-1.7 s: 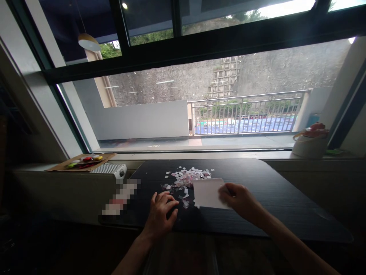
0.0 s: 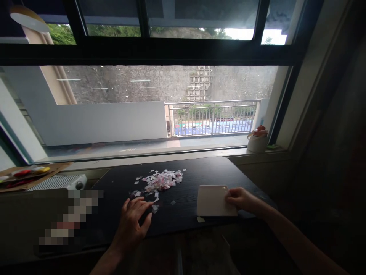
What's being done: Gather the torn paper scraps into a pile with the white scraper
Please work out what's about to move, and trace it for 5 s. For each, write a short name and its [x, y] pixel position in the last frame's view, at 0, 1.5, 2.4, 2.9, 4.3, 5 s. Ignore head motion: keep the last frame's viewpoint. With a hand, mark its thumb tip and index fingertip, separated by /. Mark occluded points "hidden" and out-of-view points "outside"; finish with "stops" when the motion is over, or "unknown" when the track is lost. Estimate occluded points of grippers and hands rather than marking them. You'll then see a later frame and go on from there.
white plastic scraper: [214, 201] [174, 191] [188, 193] [189, 193] [193, 194] [180, 197]
left hand: [149, 214]/[154, 205] [151, 214]/[154, 216] [158, 209]/[160, 209] [165, 204]/[164, 204] [135, 207]/[138, 203] [134, 207]/[139, 200]
right hand: [224, 200]/[226, 202] [184, 191]/[184, 195] [196, 194]/[195, 195] [198, 195]/[196, 194] [200, 195]/[199, 197] [187, 197]/[186, 198]

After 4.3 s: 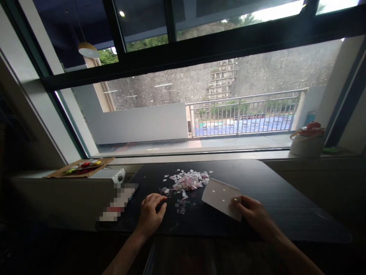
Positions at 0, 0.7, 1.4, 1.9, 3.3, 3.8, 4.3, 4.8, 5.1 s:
white plastic scraper: [222, 199] [208, 200] [205, 217] [201, 199] [201, 208] [198, 208] [206, 193] [197, 191] [202, 190]
right hand: [231, 201]/[229, 203] [216, 202]/[215, 202] [214, 214]/[215, 216] [209, 202]/[212, 206] [209, 210]/[209, 211] [206, 209]/[205, 211] [213, 196]/[214, 199] [207, 193]/[208, 197] [212, 193]/[213, 196]

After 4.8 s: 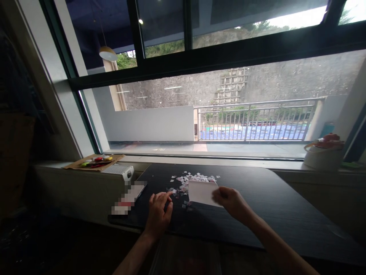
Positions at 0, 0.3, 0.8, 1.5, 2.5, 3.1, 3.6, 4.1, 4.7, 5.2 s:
white plastic scraper: [204, 193] [209, 193] [217, 193] [231, 201] [257, 223] [242, 210] [222, 194] [202, 192] [221, 204] [215, 217]
left hand: [170, 202]/[174, 193] [170, 202]/[174, 193] [170, 202]/[174, 193] [170, 203]/[172, 199] [171, 232]/[175, 224] [171, 232]/[176, 225] stops
right hand: [214, 196]/[215, 200] [220, 197]/[220, 200] [225, 196]/[226, 200] [247, 204]/[251, 211] [277, 230]/[272, 225] [256, 216]/[252, 211] [231, 198]/[231, 197] [212, 196]/[209, 193] [230, 207]/[228, 203] [226, 220]/[222, 215]

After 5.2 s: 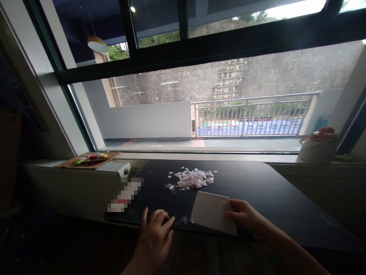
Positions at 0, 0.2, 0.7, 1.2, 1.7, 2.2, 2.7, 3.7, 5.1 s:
white plastic scraper: [213, 212] [212, 217] [202, 205] [204, 213] [219, 184] [216, 183] [220, 187] [247, 200] [245, 210]
left hand: [166, 229]/[176, 220] [166, 229]/[176, 219] [166, 229]/[176, 219] [164, 230]/[176, 220] [166, 224]/[174, 216] [165, 204]/[169, 196] [167, 214]/[171, 212] stops
right hand: [223, 215]/[219, 210] [224, 219]/[218, 214] [213, 207]/[211, 203] [214, 216]/[209, 211] [225, 189]/[224, 188] [227, 186]/[225, 187] [231, 190]/[230, 190] [261, 202]/[257, 201] [261, 215]/[256, 210]

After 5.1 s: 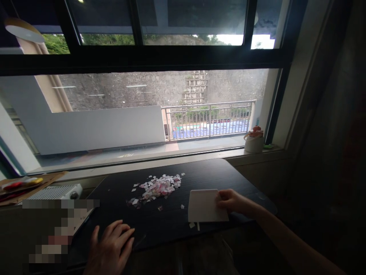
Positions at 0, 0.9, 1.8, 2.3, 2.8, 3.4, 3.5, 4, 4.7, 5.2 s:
white plastic scraper: [206, 205] [207, 198] [176, 195] [196, 208] [174, 204] [171, 216] [170, 217] [176, 213] [181, 216] [172, 219]
left hand: [129, 238]/[135, 230] [149, 224]/[156, 214] [131, 225]/[138, 219] [127, 231]/[129, 211] [126, 237]/[124, 212] [127, 238]/[126, 213] stops
right hand: [218, 206]/[215, 203] [216, 201]/[217, 200] [184, 194]/[184, 193] [205, 207]/[205, 207] [184, 203]/[183, 201] [181, 214]/[177, 210] [181, 216]/[176, 211] [186, 213]/[183, 209] [192, 216]/[189, 213] [182, 217]/[177, 214]

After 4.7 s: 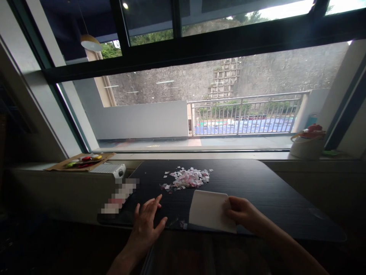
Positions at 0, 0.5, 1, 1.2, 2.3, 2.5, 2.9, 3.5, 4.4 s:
white plastic scraper: [211, 210] [202, 211] [187, 188] [178, 182] [192, 192] [192, 198] [193, 203] [198, 205] [193, 180]
pile of torn paper scraps: [188, 178] [188, 178] [188, 174] [188, 173] [189, 176] [189, 176] [189, 176] [189, 176] [178, 178]
left hand: [160, 216]/[161, 196] [161, 216]/[162, 196] [160, 218]/[162, 197] [161, 218]/[162, 198] [157, 200]/[160, 194] [157, 201]/[160, 196] [157, 201]/[160, 194] [157, 201]/[161, 193] [175, 207]/[177, 198]
right hand: [224, 214]/[220, 210] [212, 212]/[207, 207] [199, 190]/[197, 192] [188, 183]/[184, 184] [201, 193]/[198, 190] [203, 198]/[199, 195] [204, 204]/[199, 201] [211, 203]/[212, 205] [199, 182]/[197, 180]

